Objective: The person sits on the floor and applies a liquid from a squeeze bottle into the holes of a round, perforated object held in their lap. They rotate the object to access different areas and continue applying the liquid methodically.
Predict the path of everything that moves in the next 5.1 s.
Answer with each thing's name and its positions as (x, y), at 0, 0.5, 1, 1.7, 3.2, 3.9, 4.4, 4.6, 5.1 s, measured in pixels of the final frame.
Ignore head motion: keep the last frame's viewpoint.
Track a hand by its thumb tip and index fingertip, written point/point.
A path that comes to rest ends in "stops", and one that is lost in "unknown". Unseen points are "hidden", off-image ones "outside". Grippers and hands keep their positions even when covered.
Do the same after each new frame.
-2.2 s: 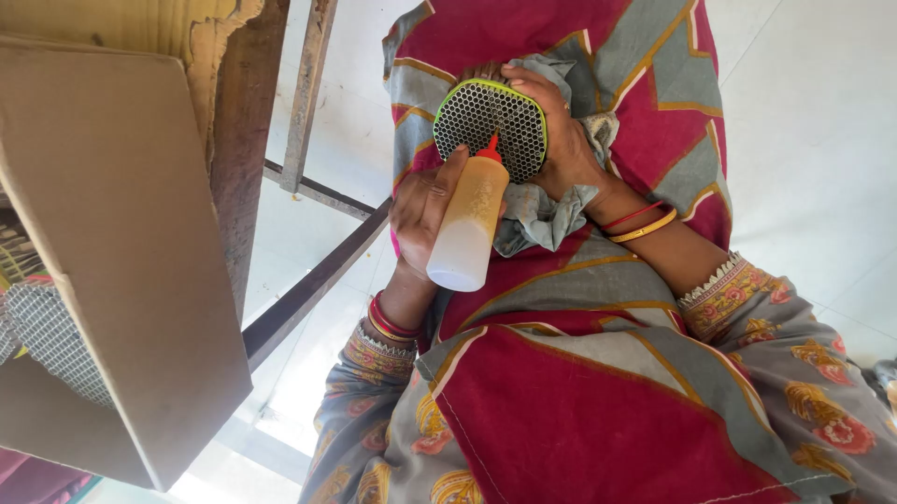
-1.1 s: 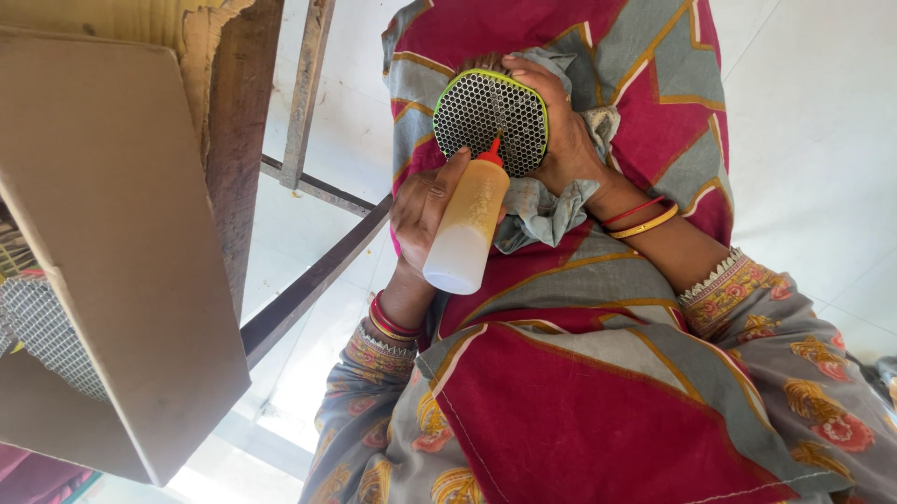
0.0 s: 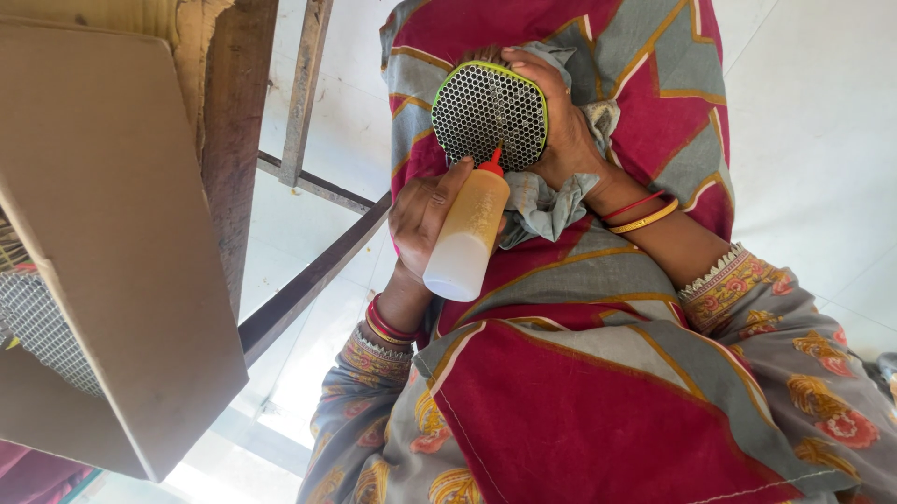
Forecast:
squeeze bottle with red nozzle: (468, 232) (470, 235) (471, 237) (474, 239) (433, 271) (432, 263) (424, 246) (439, 227) (459, 236)
round bundle of paper tubes with green band: (491, 113) (489, 113) (489, 112) (489, 110) (492, 77) (457, 110) (456, 116) stops
left hand: (503, 207)/(464, 160) (505, 212)/(465, 166) (506, 215)/(464, 167) (507, 217)/(466, 169) (473, 250)/(439, 200) (471, 239)/(431, 207) (464, 225)/(429, 177) (478, 207)/(436, 156) (501, 209)/(459, 165)
right hand: (490, 155)/(517, 67) (489, 153)/(516, 64) (490, 152)/(515, 64) (491, 152)/(516, 61) (477, 153)/(542, 25) (459, 165)/(485, 60) (463, 154)/(478, 67) (460, 163)/(476, 79) (467, 156)/(476, 79)

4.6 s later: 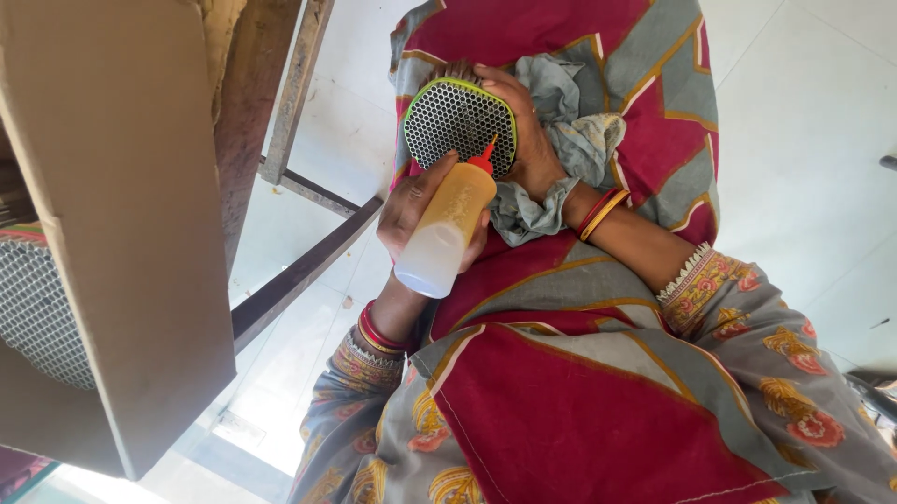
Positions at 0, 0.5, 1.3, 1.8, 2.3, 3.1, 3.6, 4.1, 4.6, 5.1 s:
squeeze bottle with red nozzle: (447, 227) (468, 236) (457, 206) (433, 211) (428, 191) (433, 202) (437, 206) (440, 206) stops
left hand: (486, 209)/(449, 156) (509, 211)/(472, 166) (494, 181)/(451, 128) (474, 183)/(431, 132) (465, 164)/(416, 118) (473, 175)/(423, 131) (477, 178)/(426, 135) (476, 180)/(425, 134) (476, 179)/(431, 135) (475, 185)/(428, 141)

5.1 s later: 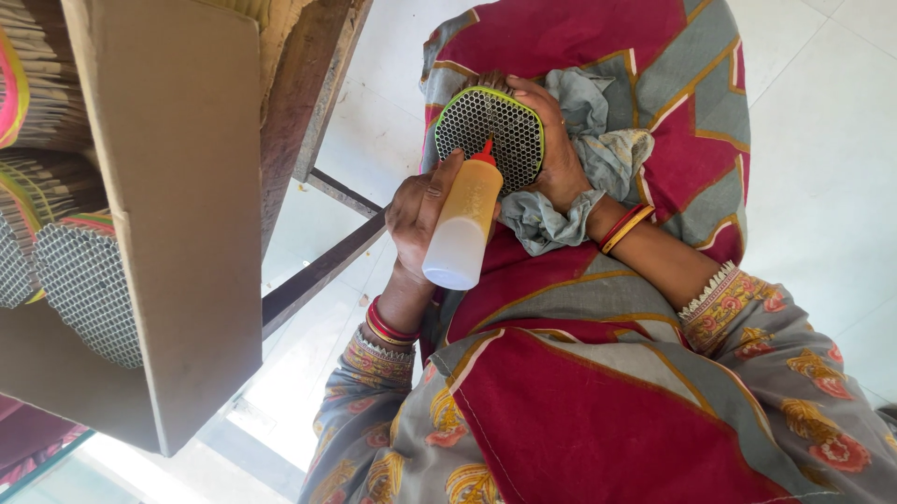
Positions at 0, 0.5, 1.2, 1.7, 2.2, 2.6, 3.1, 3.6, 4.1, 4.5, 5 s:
squeeze bottle with red nozzle: (464, 223) (465, 224) (462, 232) (461, 236) (463, 238) (464, 238) (464, 241) (463, 246) stops
left hand: (498, 197)/(454, 153) (496, 199)/(452, 154) (496, 205)/(456, 164) (496, 213)/(456, 167) (495, 214)/(456, 168) (495, 212)/(455, 169) (495, 217)/(458, 171) (496, 221)/(457, 178) (499, 224)/(460, 181) (499, 226)/(458, 183) (499, 232)/(460, 185)
right hand: (493, 182)/(516, 97) (490, 177)/(517, 92) (489, 177)/(517, 90) (489, 177)/(519, 88) (488, 180)/(517, 86) (487, 181)/(517, 86) (487, 177)/(518, 81) (486, 180)/(518, 80) stops

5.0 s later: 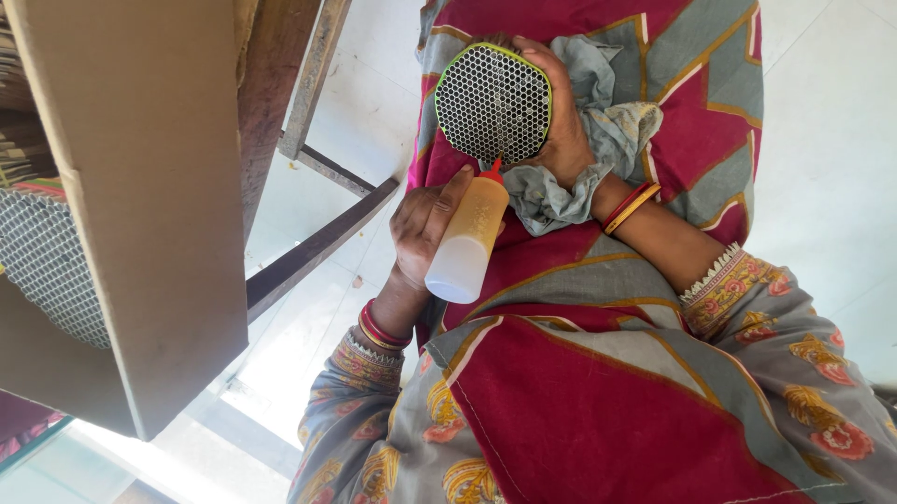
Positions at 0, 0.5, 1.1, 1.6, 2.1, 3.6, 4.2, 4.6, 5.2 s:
squeeze bottle with red nozzle: (468, 238) (469, 240) (460, 246) (442, 163) (449, 166) (480, 195) (461, 182) (457, 187) (459, 190)
round bundle of paper tubes with green band: (493, 102) (495, 99) (497, 101) (498, 109) (499, 110) (520, 132) (497, 105) stops
left hand: (503, 219)/(464, 169) (497, 217)/(466, 170) (493, 224)/(466, 177) (484, 138)/(435, 82) (493, 140)/(445, 90) (516, 177)/(478, 125) (494, 158)/(453, 103) (496, 166)/(451, 110) (494, 167)/(451, 117)
right hand: (489, 157)/(527, 52) (488, 156)/(528, 48) (492, 162)/(530, 52) (495, 157)/(527, 64) (495, 166)/(525, 66) (515, 184)/(556, 91) (494, 164)/(529, 61) stops

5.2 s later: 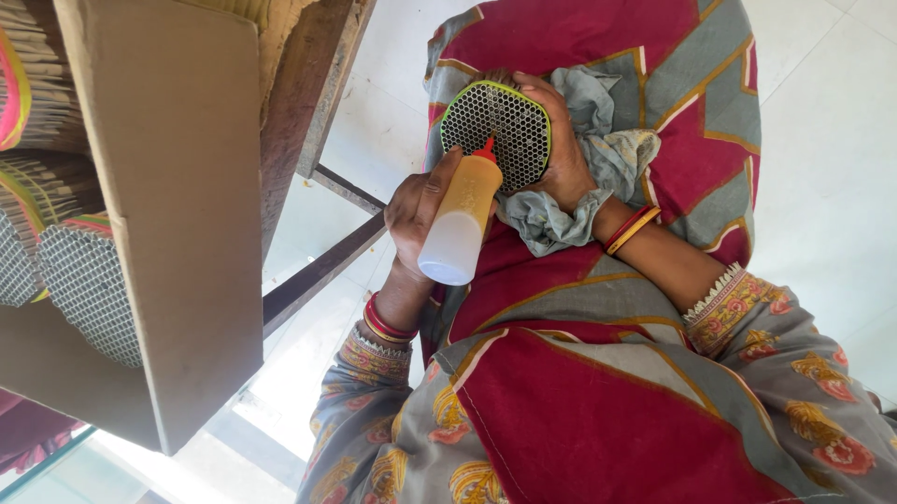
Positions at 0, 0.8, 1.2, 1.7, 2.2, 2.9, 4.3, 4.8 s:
squeeze bottle with red nozzle: (461, 217) (460, 225) (459, 227) (461, 232) (460, 237) (465, 240) (463, 249) (464, 255)
left hand: (494, 195)/(453, 150) (496, 202)/(455, 159) (494, 205)/(457, 165) (494, 211)/(458, 167) (496, 216)/(458, 175) (492, 215)/(456, 173) (495, 227)/(458, 186) (492, 233)/(459, 190)
right hand: (496, 186)/(524, 92) (495, 183)/(526, 88) (494, 181)/(527, 83) (496, 177)/(527, 82) (494, 183)/(525, 81) (492, 185)/(525, 79) stops

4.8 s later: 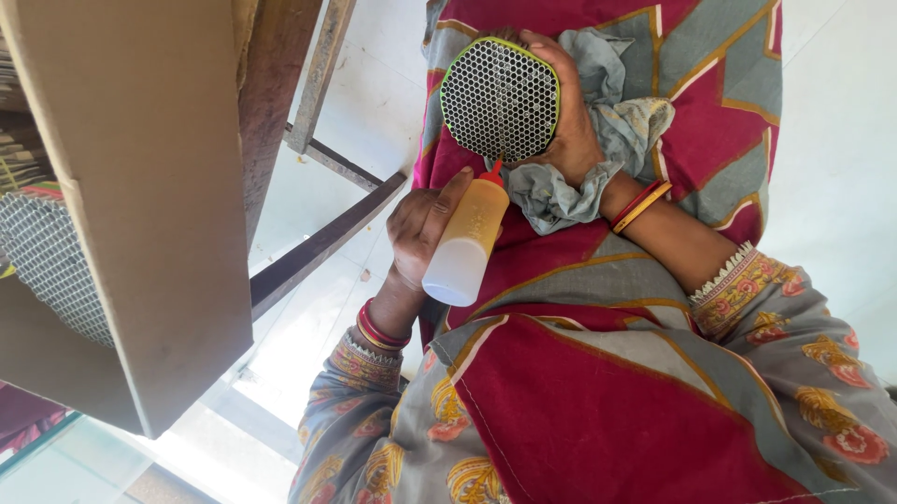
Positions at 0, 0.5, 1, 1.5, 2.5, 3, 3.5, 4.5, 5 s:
squeeze bottle with red nozzle: (467, 239) (466, 244) (444, 221) (455, 171) (455, 184) (458, 188) (459, 188) (461, 193) (462, 199)
round bundle of paper tubes with green band: (500, 98) (500, 98) (500, 110) (506, 117) (505, 115) stops
left hand: (496, 217)/(462, 170) (498, 222)/(464, 176) (481, 200)/(442, 148) (492, 144)/(442, 93) (497, 158)/(446, 105) (496, 162)/(449, 115) (495, 163)/(450, 115) (493, 170)/(452, 118) (493, 174)/(452, 125)
right hand: (494, 159)/(534, 46) (494, 163)/(534, 46) (501, 158)/(535, 64) (502, 164)/(535, 72) (502, 167)/(535, 72) (502, 165)/(534, 72) (502, 165)/(532, 70) stops

